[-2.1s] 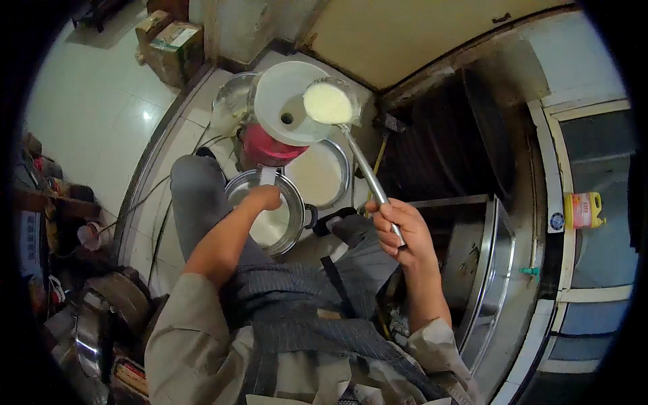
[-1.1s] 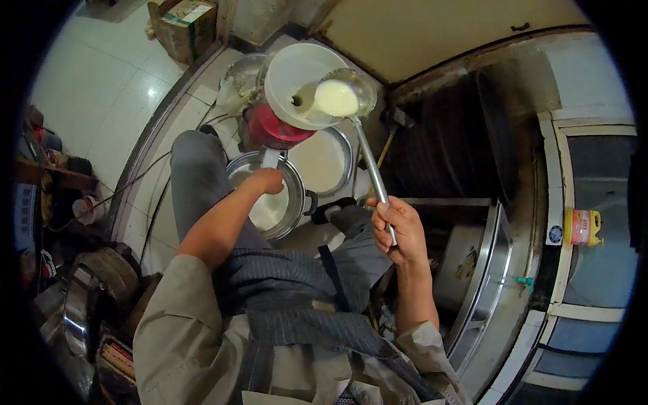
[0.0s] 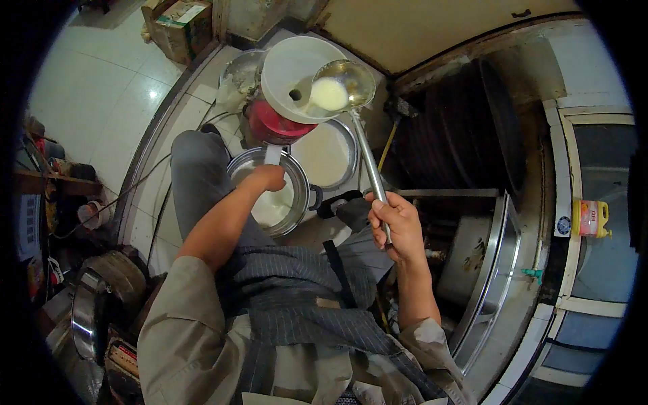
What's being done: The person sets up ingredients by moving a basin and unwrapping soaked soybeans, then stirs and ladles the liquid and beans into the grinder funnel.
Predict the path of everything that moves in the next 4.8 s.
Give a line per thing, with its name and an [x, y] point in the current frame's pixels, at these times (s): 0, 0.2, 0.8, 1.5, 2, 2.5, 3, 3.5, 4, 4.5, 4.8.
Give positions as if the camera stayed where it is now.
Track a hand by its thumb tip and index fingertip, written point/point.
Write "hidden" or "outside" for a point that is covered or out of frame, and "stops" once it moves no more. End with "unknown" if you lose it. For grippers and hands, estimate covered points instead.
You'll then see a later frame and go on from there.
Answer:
long-handled steel ladle: [356, 118] [356, 119] [357, 117] [354, 119] [376, 146] [347, 175] [336, 168] [361, 159] [401, 145] [385, 109] [355, 114]
right hand: [376, 201]/[369, 199] [376, 202]/[368, 200] [374, 205]/[367, 202] [361, 218]/[364, 208] [359, 195]/[360, 199] [336, 204]/[341, 207] [332, 194]/[332, 197] [360, 196]/[357, 200] [419, 198]/[406, 201] [427, 194]/[410, 198] [396, 198]/[381, 201]

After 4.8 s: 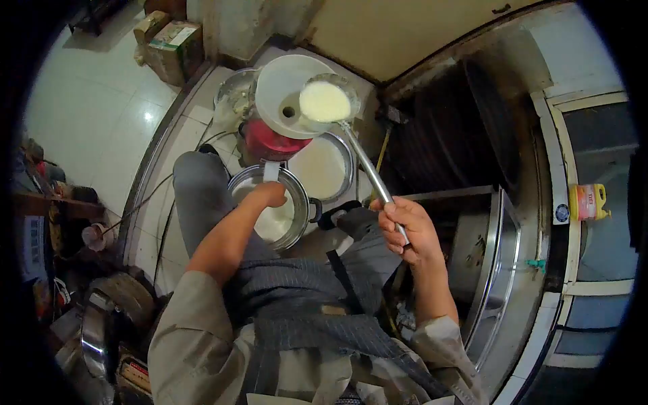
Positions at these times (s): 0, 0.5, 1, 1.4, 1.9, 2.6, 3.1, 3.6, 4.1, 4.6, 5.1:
long-handled steel ladle: [346, 128] [347, 131] [347, 130] [348, 131] [348, 130] [350, 128] [351, 127] [346, 129] [377, 138] [347, 181] [328, 181]
right hand: [391, 203]/[377, 207] [384, 209]/[376, 211] [382, 211]/[375, 212] [382, 212]/[375, 212] [379, 212]/[373, 212] [377, 212]/[371, 210] [374, 214]/[369, 211] [366, 222]/[365, 216] [365, 206]/[363, 204] [341, 210]/[347, 211] [330, 206]/[330, 209]

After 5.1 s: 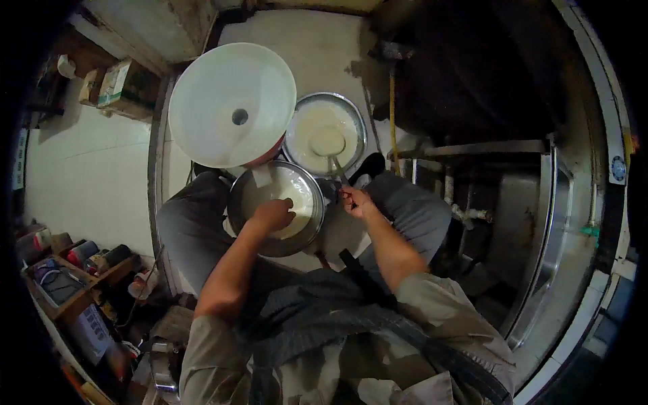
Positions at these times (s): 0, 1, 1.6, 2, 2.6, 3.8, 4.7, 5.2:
long-handled steel ladle: [334, 159] [369, 159] [266, 157] [243, 174] [259, 168] [279, 156] [293, 145] [366, 117]
left hand: [293, 215]/[289, 207] [286, 211]/[281, 204] [283, 218]/[286, 211] [280, 219]/[281, 214] [284, 221]/[286, 215] [282, 216]/[282, 210] [284, 216]/[280, 211] [279, 202]/[274, 195]
right hand: [343, 187]/[344, 191] [410, 221]/[400, 226] [394, 270]/[373, 268] [344, 261]/[337, 259] [354, 258]/[347, 254] [355, 263]/[353, 253] [357, 268]/[359, 253] [368, 213]/[366, 205]

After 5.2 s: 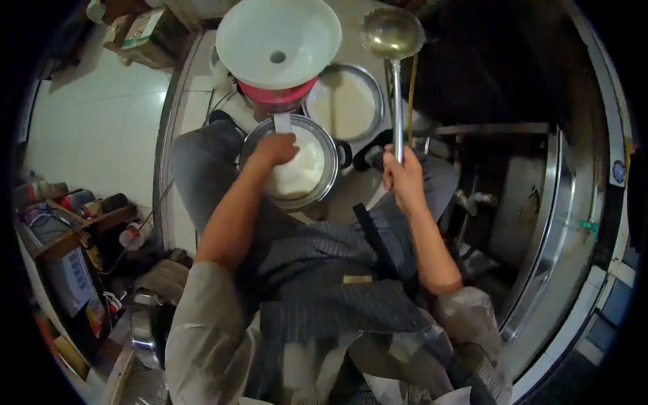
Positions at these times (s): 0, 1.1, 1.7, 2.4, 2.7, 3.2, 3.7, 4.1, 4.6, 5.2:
long-handled steel ladle: [396, 68] [355, 113] [393, 103] [369, 35] [313, 52] [308, 71] [310, 70] [312, 69] [315, 57] [319, 55]
left hand: [295, 148]/[291, 143] [297, 129]/[286, 128] [291, 136]/[283, 135] [292, 143]/[286, 136] [290, 144]/[285, 139] [276, 138]/[275, 134] [271, 132]/[270, 129] [270, 131]/[269, 128] [276, 132]/[270, 131] [274, 135]/[273, 134]
right hand: [388, 156]/[387, 151] [362, 151]/[361, 154] [419, 158]/[412, 165] [472, 145]/[448, 157] [417, 153]/[398, 163] [391, 164]/[381, 170] [390, 167]/[380, 171] [388, 165]/[379, 171] [388, 161]/[382, 165] [388, 165]/[383, 165]

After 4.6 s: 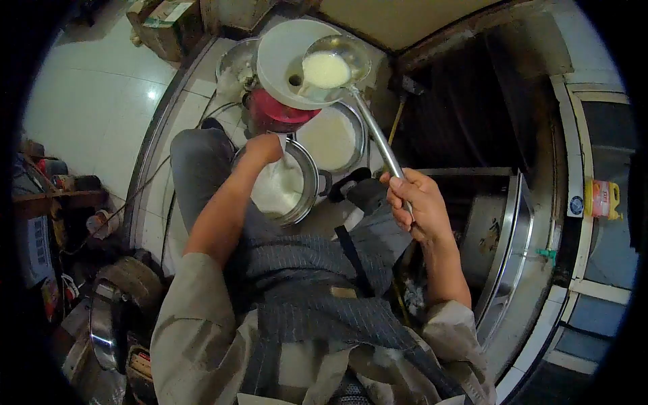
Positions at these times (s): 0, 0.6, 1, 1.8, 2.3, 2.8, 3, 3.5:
long-handled steel ladle: [355, 93] [357, 92] [359, 91] [356, 94] [372, 97] [364, 142] [362, 151] [343, 154]
left hand: [277, 149]/[270, 148] [275, 152]/[272, 151] [276, 152]/[273, 151] [280, 155]/[271, 152] [282, 157]/[273, 156] [285, 166]/[276, 164] [296, 168]/[286, 165] [299, 166]/[288, 165]
right hand: [395, 178]/[386, 182] [393, 181]/[386, 182] [392, 181]/[386, 180] [380, 184]/[379, 185] [380, 197]/[384, 188] [355, 181]/[361, 179] [352, 184]/[358, 183] [341, 177]/[340, 181]

